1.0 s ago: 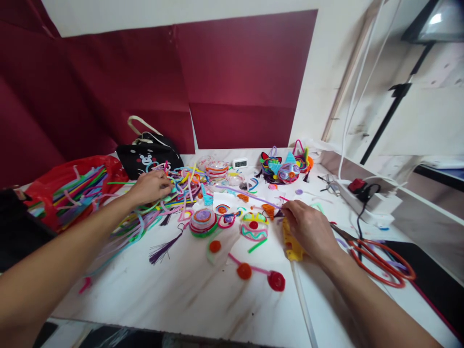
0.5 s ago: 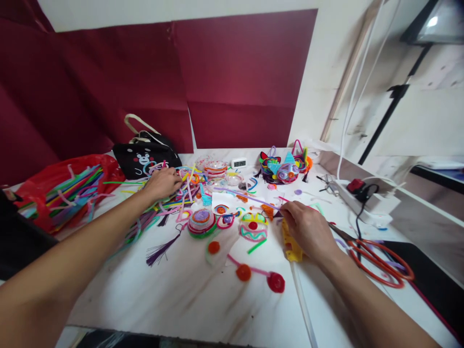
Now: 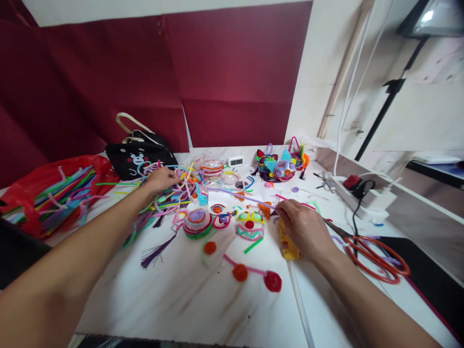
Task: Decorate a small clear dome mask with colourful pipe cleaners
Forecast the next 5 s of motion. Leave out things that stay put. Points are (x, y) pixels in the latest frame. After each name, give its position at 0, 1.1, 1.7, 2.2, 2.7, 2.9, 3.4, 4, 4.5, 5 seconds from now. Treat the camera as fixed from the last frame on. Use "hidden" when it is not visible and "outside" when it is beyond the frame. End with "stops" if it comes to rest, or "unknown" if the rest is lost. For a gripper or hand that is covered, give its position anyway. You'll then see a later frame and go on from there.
bunch of colourful pipe cleaners: (154, 201) hidden (142, 205) (109, 204) (105, 203) (104, 203) (115, 208) (123, 226) (123, 225) hidden

